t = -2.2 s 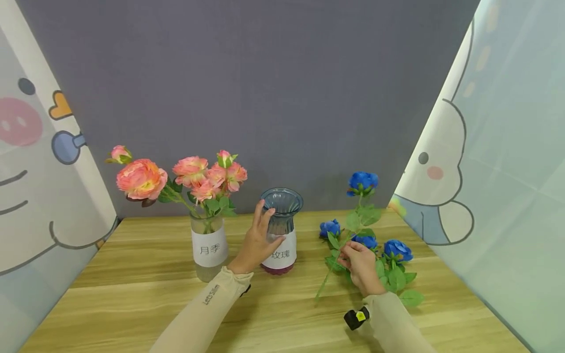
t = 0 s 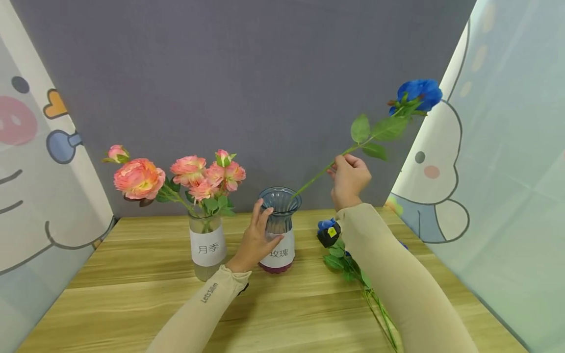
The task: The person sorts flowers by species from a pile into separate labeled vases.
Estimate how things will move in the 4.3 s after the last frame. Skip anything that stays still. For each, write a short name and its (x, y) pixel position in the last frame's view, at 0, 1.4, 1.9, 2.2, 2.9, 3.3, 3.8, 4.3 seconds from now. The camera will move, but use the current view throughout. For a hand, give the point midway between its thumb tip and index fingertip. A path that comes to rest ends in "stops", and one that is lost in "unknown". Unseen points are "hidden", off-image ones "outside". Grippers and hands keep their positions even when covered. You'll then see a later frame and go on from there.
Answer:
blue rose with leafy stem: (374, 136) (315, 142) (307, 147) (297, 153) (267, 184) stops
right hand: (341, 155) (299, 177) (293, 182) (288, 187) (293, 199) (313, 195) (338, 214) (366, 239)

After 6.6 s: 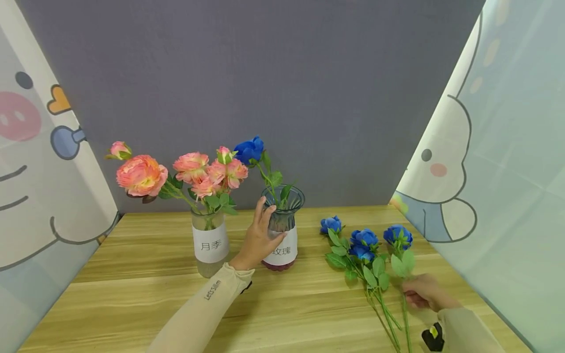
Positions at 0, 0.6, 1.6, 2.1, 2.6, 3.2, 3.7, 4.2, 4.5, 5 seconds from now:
blue rose with leafy stem: (403, 275) (424, 238) (445, 204) (440, 181) (422, 179) (403, 184) (373, 167) (354, 143) (341, 149) (326, 153)
right hand: (410, 296) (417, 260) (420, 214) (408, 196) (391, 188) (378, 187) (346, 173) (328, 164) (317, 171) (307, 177)

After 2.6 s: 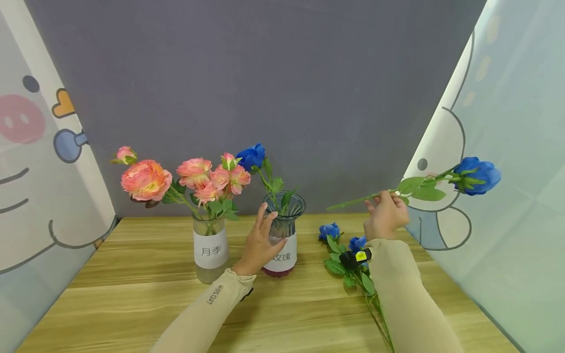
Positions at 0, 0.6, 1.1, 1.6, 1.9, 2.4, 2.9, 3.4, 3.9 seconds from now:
blue rose with leafy stem: (422, 187) (403, 192) (374, 176) (355, 152) (342, 157) (327, 161) (312, 161) (305, 164) (298, 190)
right hand: (390, 195) (377, 194) (347, 180) (329, 171) (318, 178) (308, 184) (299, 195) (295, 196) (300, 208)

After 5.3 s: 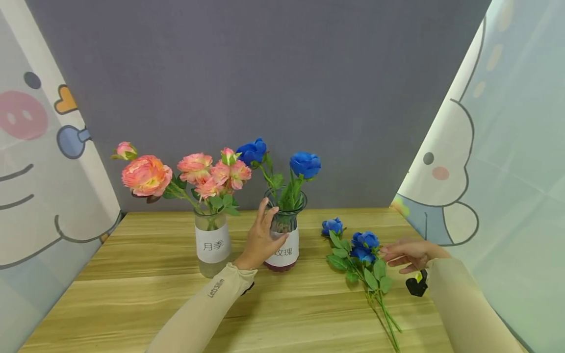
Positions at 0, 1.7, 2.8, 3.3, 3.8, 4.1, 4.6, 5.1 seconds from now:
blue rose with leafy stem: (375, 270) (375, 270) hidden (390, 238) (396, 215) (392, 211) (414, 207) (404, 216)
right hand: (387, 253) (388, 311) unknown

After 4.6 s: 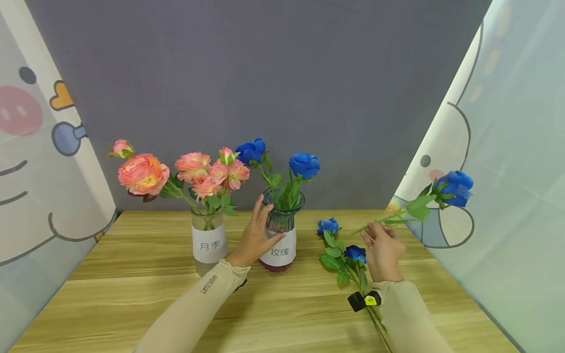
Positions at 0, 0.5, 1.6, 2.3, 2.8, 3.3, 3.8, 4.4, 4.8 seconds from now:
blue rose with leafy stem: (412, 209) (401, 217) (396, 172) (368, 143) (348, 149) (330, 154) (316, 156) (305, 156) (311, 161)
right hand: (379, 226) (367, 225) (354, 181) (328, 172) (314, 182) (304, 195) (301, 184) (295, 185) (300, 189)

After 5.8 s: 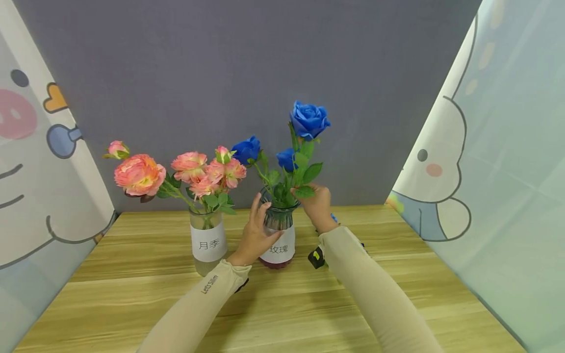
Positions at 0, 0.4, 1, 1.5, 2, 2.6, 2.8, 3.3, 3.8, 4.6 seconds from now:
blue rose with leafy stem: (301, 165) (316, 150) (341, 131) (313, 154) (300, 161) (335, 142) (351, 132) (334, 134) (288, 155) (280, 196)
right hand: (292, 190) (302, 176) (319, 158) (300, 180) (294, 190) (313, 170) (327, 157) (306, 163) (285, 187) (312, 197)

